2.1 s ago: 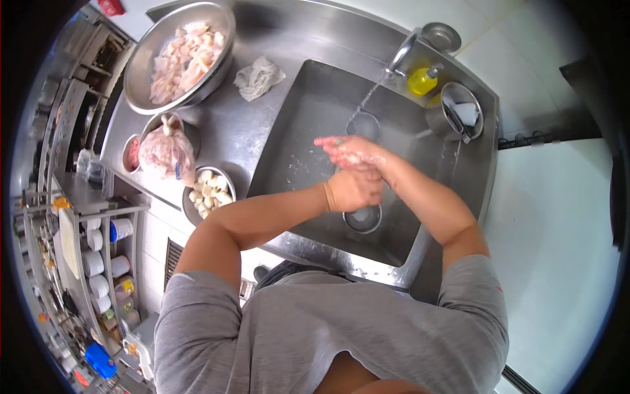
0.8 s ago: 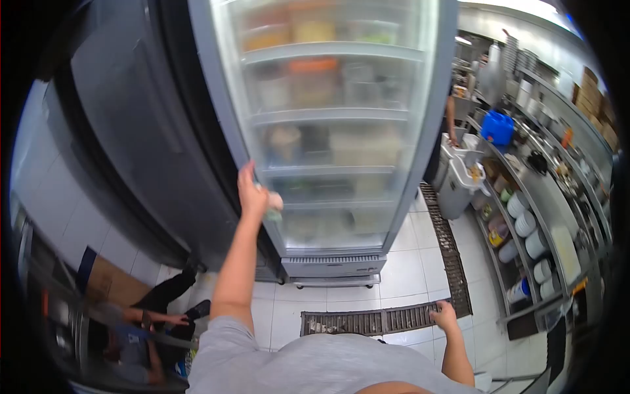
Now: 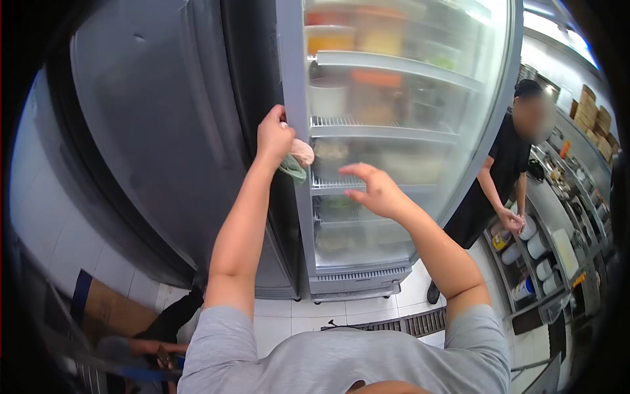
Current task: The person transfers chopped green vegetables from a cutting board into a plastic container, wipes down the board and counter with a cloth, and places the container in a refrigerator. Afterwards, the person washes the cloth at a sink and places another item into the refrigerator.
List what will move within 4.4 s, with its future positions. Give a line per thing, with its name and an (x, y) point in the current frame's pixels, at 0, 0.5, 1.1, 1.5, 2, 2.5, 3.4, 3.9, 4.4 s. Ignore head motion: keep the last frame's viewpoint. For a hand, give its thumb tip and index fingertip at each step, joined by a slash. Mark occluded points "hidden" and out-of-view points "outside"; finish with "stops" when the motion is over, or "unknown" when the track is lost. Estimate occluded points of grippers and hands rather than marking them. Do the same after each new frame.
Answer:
green and pink cloth bundle: (297, 160) (255, 246) (299, 213) (313, 145) (330, 113) (347, 29) outside outside outside
glass refrigerator door: (394, 138) (508, 159) (555, 211) (558, 168) stops
left hand: (290, 130)/(290, 117) (259, 224)/(276, 216) (313, 190)/(327, 189) (313, 125)/(329, 121) (340, 77)/(338, 58) outside outside unknown
right hand: (349, 194)/(344, 171) (341, 143)/(412, 83) unknown

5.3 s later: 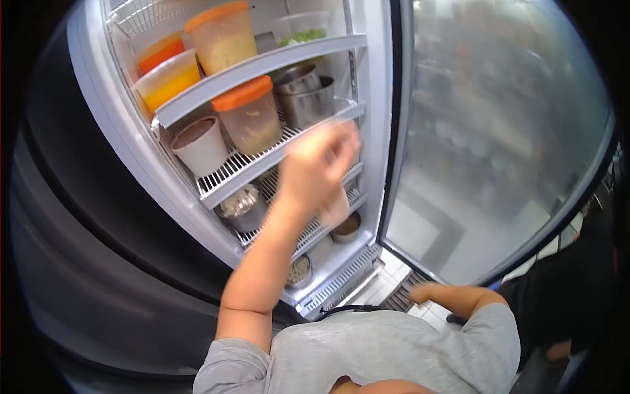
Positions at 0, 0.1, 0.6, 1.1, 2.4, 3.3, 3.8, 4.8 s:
green and pink cloth bundle: (333, 207) (340, 264) (324, 345) outside (421, 268) (386, 142) (370, 105) (251, 116)
glass refrigerator door: (497, 138) (497, 138) (505, 178) (486, 257) (294, 164) hidden hidden hidden
left hand: (343, 149)/(339, 138) (363, 235)/(362, 226) (333, 362)/(330, 360) outside (423, 232)/(426, 237) (420, 137)/(422, 140) (354, 113)/(352, 117) (253, 99)/(249, 101)
right hand: (416, 297)/(418, 294) (449, 323)/(451, 324) (524, 257)/(518, 253) (458, 338)/(452, 332) (456, 258)/(452, 261) (461, 177)/(459, 177) (367, 92)/(365, 95) (282, 84)/(281, 86)

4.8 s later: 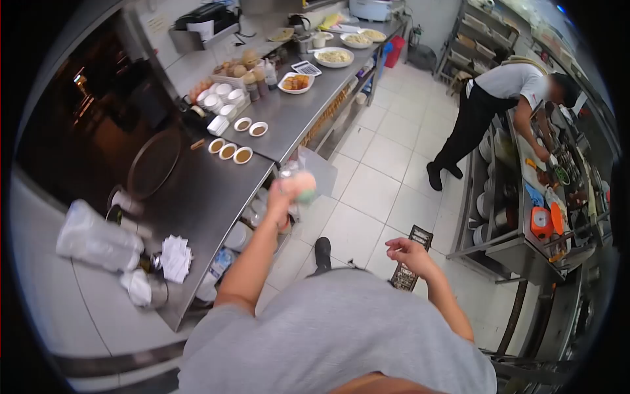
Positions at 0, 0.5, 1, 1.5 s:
green and pink cloth bundle: (300, 187) (282, 108) stops
left hand: (298, 188)/(289, 179) (365, 122)/(366, 122) (382, 100)/(379, 103) (379, 101)/(374, 104)
right hand: (390, 254)/(389, 247) (392, 151)/(391, 155) (396, 102)/(394, 106) (391, 99)/(390, 100)

